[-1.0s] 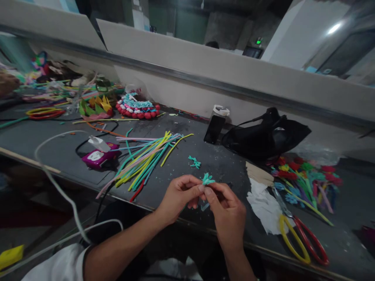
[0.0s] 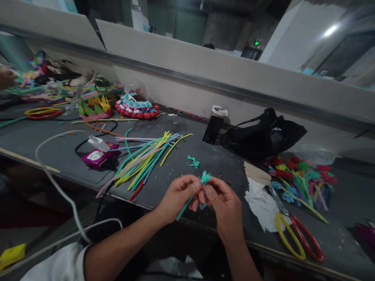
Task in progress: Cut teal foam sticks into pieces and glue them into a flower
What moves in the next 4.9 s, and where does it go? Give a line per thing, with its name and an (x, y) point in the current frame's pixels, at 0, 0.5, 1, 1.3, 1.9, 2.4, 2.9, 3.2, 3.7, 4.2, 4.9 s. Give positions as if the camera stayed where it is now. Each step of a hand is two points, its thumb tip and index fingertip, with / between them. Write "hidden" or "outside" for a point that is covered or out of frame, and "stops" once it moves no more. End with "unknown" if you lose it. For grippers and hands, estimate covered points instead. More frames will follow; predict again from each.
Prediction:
teal foam flower with stem: (204, 180) (203, 177) (208, 183) (203, 175) (205, 178) (202, 175) (208, 183) (206, 180) (201, 173) (197, 168) (208, 182)
left hand: (202, 183)/(202, 191) (202, 184)/(201, 186) (206, 189)/(203, 191) (202, 182)/(203, 187) (202, 181)/(203, 192) (198, 180)/(198, 192) (204, 186)/(202, 195) (206, 187)/(202, 191) (200, 180)/(201, 183) (196, 173)/(198, 180) (207, 188)/(208, 196)
right hand: (205, 188)/(205, 182) (230, 187)/(225, 197) (208, 189)/(208, 195) (244, 188)/(239, 198) (219, 185)/(217, 192) (270, 187)/(263, 207) (211, 185)/(208, 190) (209, 187)/(208, 188) (259, 192)/(252, 208) (311, 197)/(307, 199) (282, 247)/(284, 275)

